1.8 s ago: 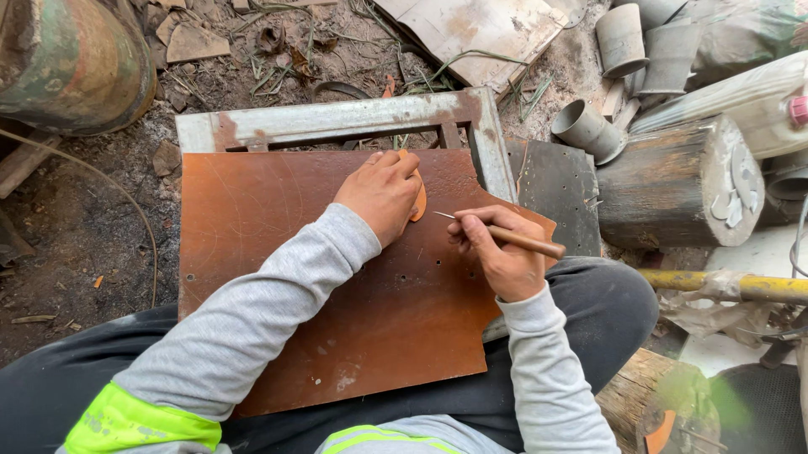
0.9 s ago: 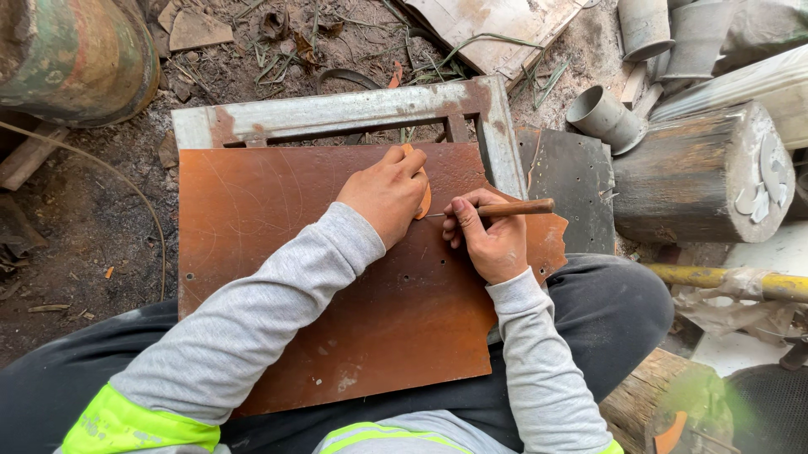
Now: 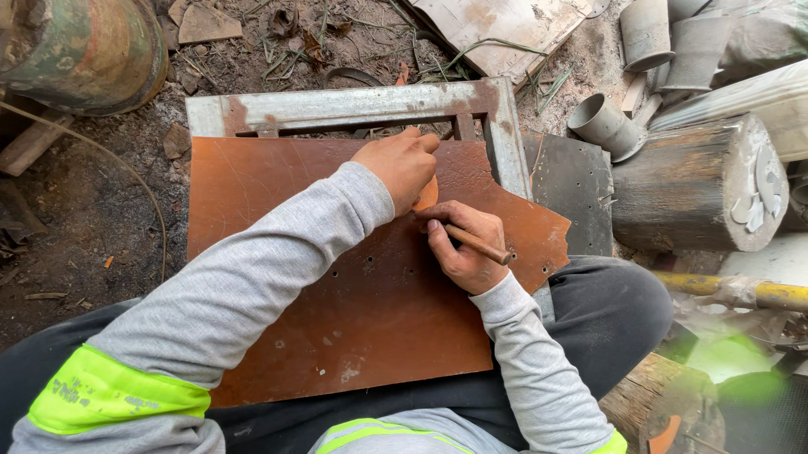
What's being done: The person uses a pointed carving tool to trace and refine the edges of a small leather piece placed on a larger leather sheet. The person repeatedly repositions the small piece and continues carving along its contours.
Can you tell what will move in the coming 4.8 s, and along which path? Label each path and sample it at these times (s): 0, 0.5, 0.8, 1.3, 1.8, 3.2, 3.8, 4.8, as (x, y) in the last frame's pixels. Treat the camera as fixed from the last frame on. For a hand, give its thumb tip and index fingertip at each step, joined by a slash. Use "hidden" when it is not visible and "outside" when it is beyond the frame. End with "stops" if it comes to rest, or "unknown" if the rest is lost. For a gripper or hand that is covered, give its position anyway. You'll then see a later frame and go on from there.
wooden-handled awl: (467, 240) (464, 245) (475, 244) (483, 243) (525, 126) (481, 32) (436, 115) (416, 126)
small curved tan leather piece: (428, 192) (427, 194) (429, 194) (430, 197) (417, 158) (409, 169) (414, 184) (413, 194)
left hand: (409, 189)/(413, 177) (410, 187)/(413, 181) (406, 189)/(413, 182) (408, 189)/(415, 184) (449, 205)/(445, 199) (446, 203)/(436, 190) (455, 210)/(443, 185) (460, 214)/(453, 190)
right hand: (432, 219)/(423, 214) (436, 223)/(429, 219) (449, 227)/(443, 225) (459, 228)/(451, 228) (500, 153)/(476, 135) (457, 76)/(433, 84) (399, 157)/(408, 143) (396, 159)/(409, 162)

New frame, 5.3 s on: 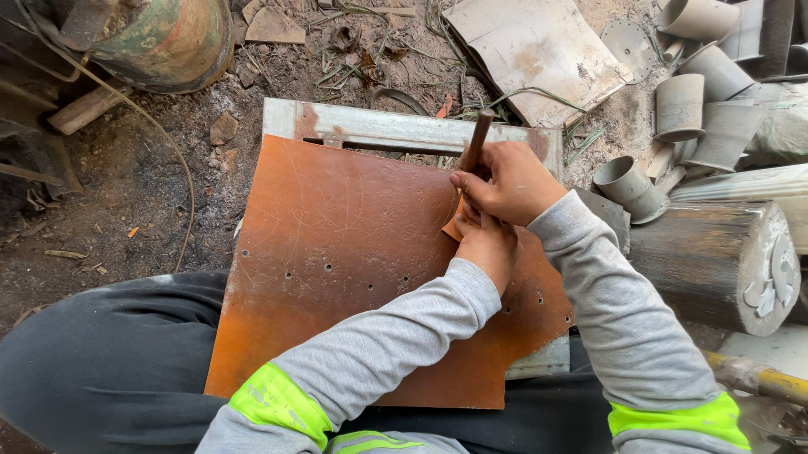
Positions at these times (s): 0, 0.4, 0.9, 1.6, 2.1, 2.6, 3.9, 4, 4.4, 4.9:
wooden-handled awl: (472, 154) (475, 140) (497, 118) (495, 118) (596, 115) (651, 234) (526, 254) stops
small curved tan leather piece: (454, 219) (459, 206) (459, 207) (457, 209) (459, 207) (474, 191) (506, 211) stops
left hand: (496, 241)/(491, 219) (491, 236)/(484, 209) (490, 226)/(484, 191) (480, 232)/(483, 204) (469, 225)/(478, 202) (473, 233)/(473, 210) (491, 176)/(504, 175) stops
right hand: (457, 180)/(464, 175) (452, 158)/(457, 151) (470, 139)/(476, 148) (470, 136)/(473, 145) (561, 119)/(555, 132) (618, 220)/(609, 220) (502, 249)/(516, 229) stops

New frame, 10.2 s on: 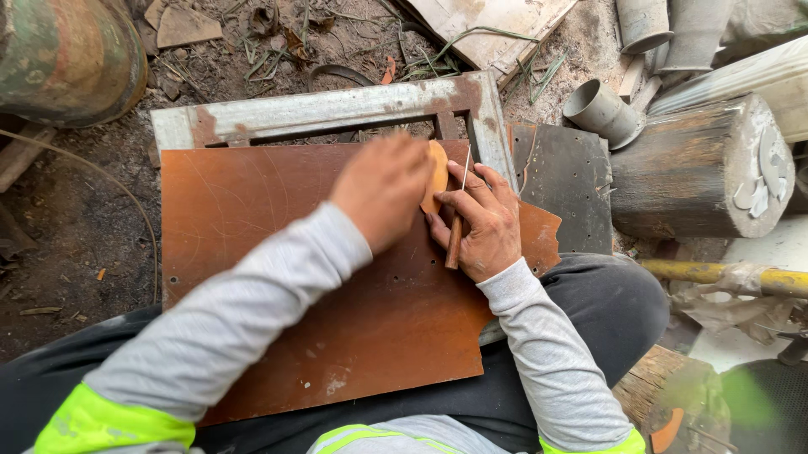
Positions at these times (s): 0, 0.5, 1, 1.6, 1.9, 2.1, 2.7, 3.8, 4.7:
wooden-handled awl: (457, 221) (541, 182) (499, 128) (499, 143) (496, 175) (496, 206) (476, 263) (469, 264) (564, 162)
small curved tan leather piece: (436, 174) (424, 163) (429, 160) (430, 162) (434, 166) (433, 168) (434, 170) hidden (424, 155)
left hand: (409, 183)/(418, 165) (418, 201)/(424, 166) (417, 200)/(424, 161) (421, 198)/(424, 162) (422, 202)/(428, 164) (422, 203)/(428, 165) (424, 205)/(426, 175) (427, 190)/(430, 186) (451, 202)/(446, 196)
right hand: (432, 219)/(442, 197) (513, 155)/(493, 147) (464, 127)/(459, 128) (466, 137)/(460, 140) (471, 155)/(461, 161) (473, 182)/(463, 189) (455, 239)/(447, 236) (444, 238)/(442, 237) (522, 157)/(515, 154)

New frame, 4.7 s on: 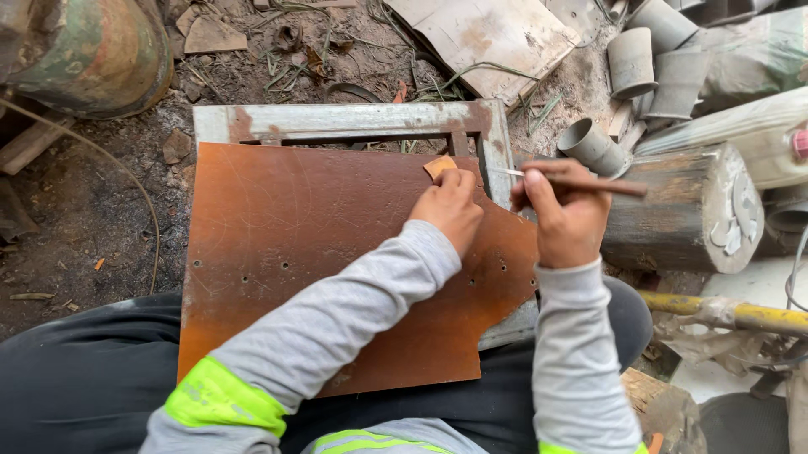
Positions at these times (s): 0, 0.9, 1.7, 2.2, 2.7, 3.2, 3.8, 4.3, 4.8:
wooden-handled awl: (574, 182) (451, 138) (435, 130) (442, 126) (452, 143) (443, 133) (471, 103) stops
small curved tan leather piece: (441, 169) (437, 181) stops
left hand: (463, 214)/(458, 208) (479, 227)/(461, 192) (484, 223)/(471, 196) (483, 231)/(473, 207) (483, 220)/(476, 198) (480, 223)/(475, 214) (474, 206)/(466, 198) (470, 209)/(465, 198) (470, 206)/(462, 191)
right hand: (537, 175)/(530, 172) (430, 149)/(445, 154) (416, 150)/(437, 139) (414, 134)/(430, 132) (430, 155)/(446, 156) (421, 140)/(431, 136) (458, 92)/(461, 105) (455, 97)/(459, 108) (459, 99)/(461, 112)

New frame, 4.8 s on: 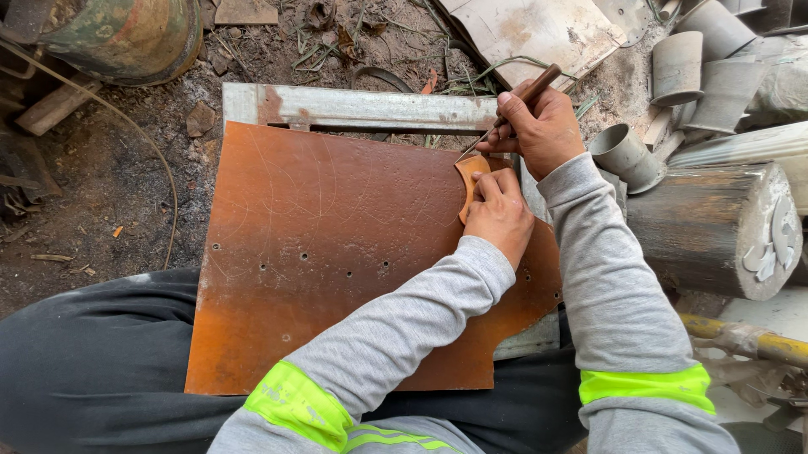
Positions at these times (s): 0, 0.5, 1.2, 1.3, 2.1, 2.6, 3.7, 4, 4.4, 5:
wooden-handled awl: (518, 105) (528, 100) (671, 206) (650, 221) (632, 223) (622, 226) (655, 166) (676, 175) (458, 242) (448, 246)
small curved tan leather piece: (471, 183) (472, 183) (489, 185) (498, 207) (607, 202) (606, 201) (630, 161) (647, 160) (419, 239) (405, 243)
large brown leather sheet: (365, 264) (365, 264) (365, 264) (365, 264) (365, 264) (372, 256) (443, 247) stops
left hand: (502, 208)/(494, 192) (505, 208)/(498, 197) (476, 221)/(478, 208) (479, 241)/(477, 224) (331, 108)/(319, 82) (204, 289)/(190, 268) (271, 301)/(266, 293) (206, 145)/(214, 133) (148, 119)/(152, 98) (215, 103)/(218, 89)
right hand: (504, 96)/(505, 109) (513, 94)/(514, 105) (664, 186)/(656, 175) (631, 192)/(621, 185) (606, 210)/(620, 209) (608, 209)/(612, 211) (641, 166)/(647, 169) (659, 169)/(660, 167) (431, 237)/(439, 230) (416, 247)/(424, 239)

